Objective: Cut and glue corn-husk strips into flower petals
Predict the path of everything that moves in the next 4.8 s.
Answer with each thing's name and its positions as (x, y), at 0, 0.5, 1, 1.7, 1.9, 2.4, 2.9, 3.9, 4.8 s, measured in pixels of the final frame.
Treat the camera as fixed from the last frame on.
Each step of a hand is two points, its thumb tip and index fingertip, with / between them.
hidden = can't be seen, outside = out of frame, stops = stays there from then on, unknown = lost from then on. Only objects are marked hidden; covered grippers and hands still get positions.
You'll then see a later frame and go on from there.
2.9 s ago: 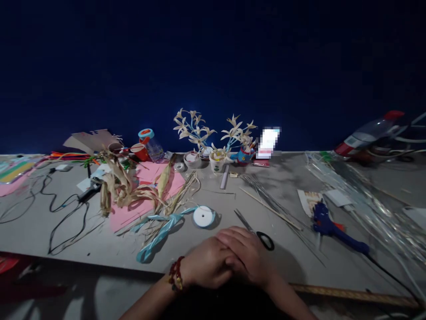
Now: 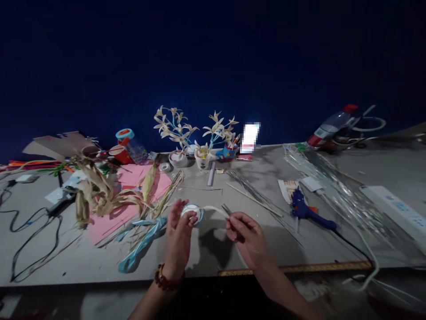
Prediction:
black-handled scissors: (236, 220) (236, 220) (236, 220) (240, 228) (240, 226) (222, 240) stops
pale corn-husk strip: (214, 209) (206, 216) (204, 220) (197, 215) (195, 215) (199, 214) stops
left hand: (189, 213)/(186, 204) (196, 219)/(191, 203) (207, 223)/(207, 224) (198, 216)/(197, 221) (197, 216)/(196, 221) (204, 216)/(203, 222) stops
right hand: (229, 218)/(228, 222) (221, 224)/(221, 228) (213, 224)/(212, 229) (249, 235)/(249, 233) (252, 234)/(254, 234) (225, 256)/(227, 250) (220, 255)/(229, 254) (220, 259)/(232, 258) (219, 254)/(233, 256)

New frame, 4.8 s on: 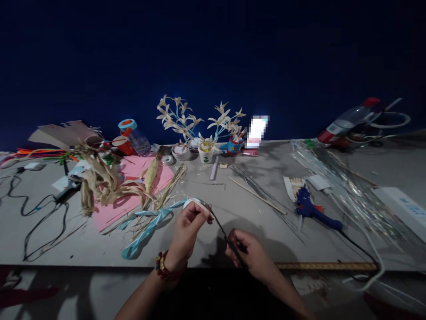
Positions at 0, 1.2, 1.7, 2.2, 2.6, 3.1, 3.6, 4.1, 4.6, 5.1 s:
black-handled scissors: (226, 237) (237, 218) (231, 237) (231, 241) (230, 240) (230, 241) (231, 241) (233, 235) (243, 212) (242, 211)
pale corn-husk strip: (204, 206) (211, 213) (211, 212) (217, 218) (218, 220) (218, 221) (219, 221) (216, 214) (224, 227) (224, 227)
left hand: (208, 211)/(207, 216) (215, 217)/(214, 222) (215, 218)/(211, 223) (221, 221)/(214, 229) (222, 221)/(215, 229) (221, 222)/(215, 229) (223, 222)/(218, 229) (220, 219)/(215, 221) (222, 229)/(221, 229) (222, 228)/(222, 230)
right hand: (220, 248)/(234, 250) (222, 237)/(228, 224) (230, 248)/(234, 248) (232, 256)/(238, 255) (230, 253)/(237, 257) (229, 251)/(236, 256) (231, 251)/(238, 256) (228, 244)/(241, 249) (228, 231)/(234, 219) (224, 228)/(234, 217)

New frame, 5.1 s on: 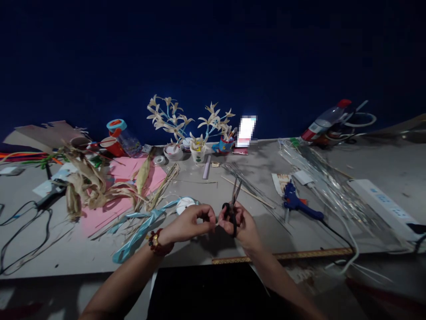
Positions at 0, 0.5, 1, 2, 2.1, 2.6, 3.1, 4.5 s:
black-handled scissors: (233, 206) (244, 200) (238, 204) (221, 231) (221, 231) (224, 232) (233, 220) (221, 232)
pale corn-husk strip: (216, 223) (214, 215) (214, 215) (204, 208) (204, 207) (203, 207) (206, 211) (207, 213)
left hand: (214, 224)/(214, 226) (218, 222)/(215, 217) (212, 213)/(209, 215) (207, 208)/(203, 213) (207, 208)/(203, 212) (208, 208)/(204, 212) (210, 212)/(207, 216) (210, 215)/(208, 224)
right hand: (216, 224)/(225, 213) (224, 211)/(231, 204) (218, 217)/(225, 210) (216, 248)/(228, 244) (216, 248)/(229, 244) (218, 245)/(232, 244) (235, 229)/(241, 224) (222, 248)/(226, 237)

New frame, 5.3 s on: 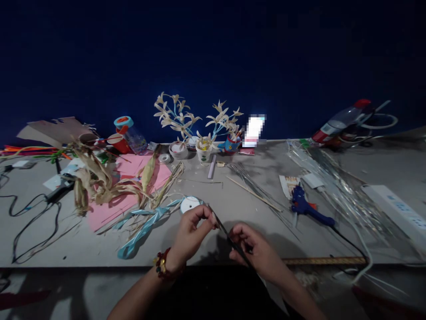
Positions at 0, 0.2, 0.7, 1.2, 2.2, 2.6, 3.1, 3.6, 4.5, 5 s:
black-handled scissors: (228, 236) (228, 236) (236, 223) (234, 218) (231, 212) (231, 212) (233, 221) (234, 221) (229, 237) (230, 238)
pale corn-husk strip: (213, 216) (213, 216) (215, 217) (219, 220) (222, 225) (220, 223) (210, 218) (209, 217) (215, 221) (216, 221)
right hand: (226, 253)/(234, 243) (225, 252)/(235, 242) (235, 229)/(240, 226) (238, 227)/(237, 223) (226, 227)/(227, 232) (224, 227)/(225, 232) (235, 230)/(237, 228) (244, 233)/(246, 233) (229, 251)/(237, 249) (230, 249)/(239, 249)

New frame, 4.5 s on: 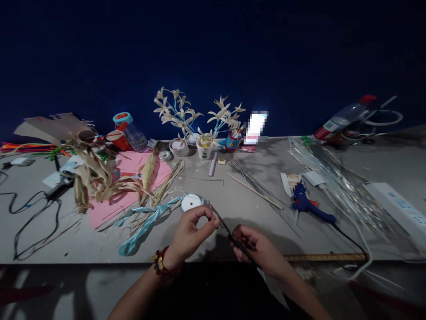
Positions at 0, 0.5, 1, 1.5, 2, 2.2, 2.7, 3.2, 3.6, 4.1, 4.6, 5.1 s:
black-handled scissors: (230, 235) (232, 236) (232, 236) (234, 231) (236, 216) (235, 215) (235, 219) stops
left hand: (219, 220)/(214, 224) (219, 219)/(215, 224) (219, 219)/(215, 225) (219, 219)/(214, 225) (217, 218)/(211, 222) (216, 218)/(210, 222) (218, 219)/(214, 221) (215, 220)/(221, 222) (216, 220)/(218, 226) (205, 218)/(209, 222) (212, 218)/(216, 223) (219, 217)/(220, 225)
right hand: (230, 248)/(238, 247) (232, 247)/(240, 246) (229, 248)/(240, 248) (231, 238)/(242, 241) (243, 223)/(244, 219) (244, 222)/(245, 220) (224, 224)/(224, 224) (228, 221)/(226, 225) (224, 220)/(223, 223) (229, 219)/(228, 226) stops

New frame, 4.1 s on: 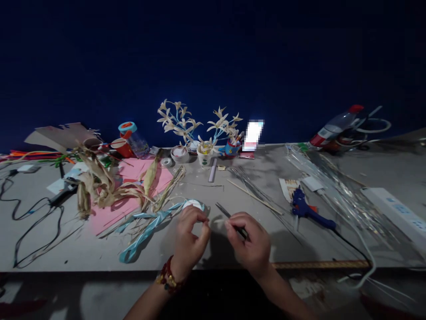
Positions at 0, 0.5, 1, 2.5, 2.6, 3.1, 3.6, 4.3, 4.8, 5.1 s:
pale corn-husk strip: (218, 222) (222, 223) (225, 223) (228, 218) (231, 217) (232, 217) (241, 216) (225, 232) (224, 231) (225, 234)
left hand: (206, 222)/(209, 226) (212, 222)/(216, 227) (219, 221)/(220, 229) (215, 223)/(219, 230) (214, 222)/(218, 229) (213, 223)/(217, 230) (214, 222)/(217, 229) (212, 228)/(223, 227) (204, 220)/(211, 218) (214, 227)/(222, 232)
right hand: (229, 223)/(228, 229) (232, 224)/(230, 228) (230, 223)/(229, 227) (241, 216)/(238, 218) (245, 215)/(241, 215) (244, 214)/(241, 217) (244, 214)/(241, 217) (226, 232)/(228, 238) (230, 236)/(232, 242) (230, 236)/(231, 244)

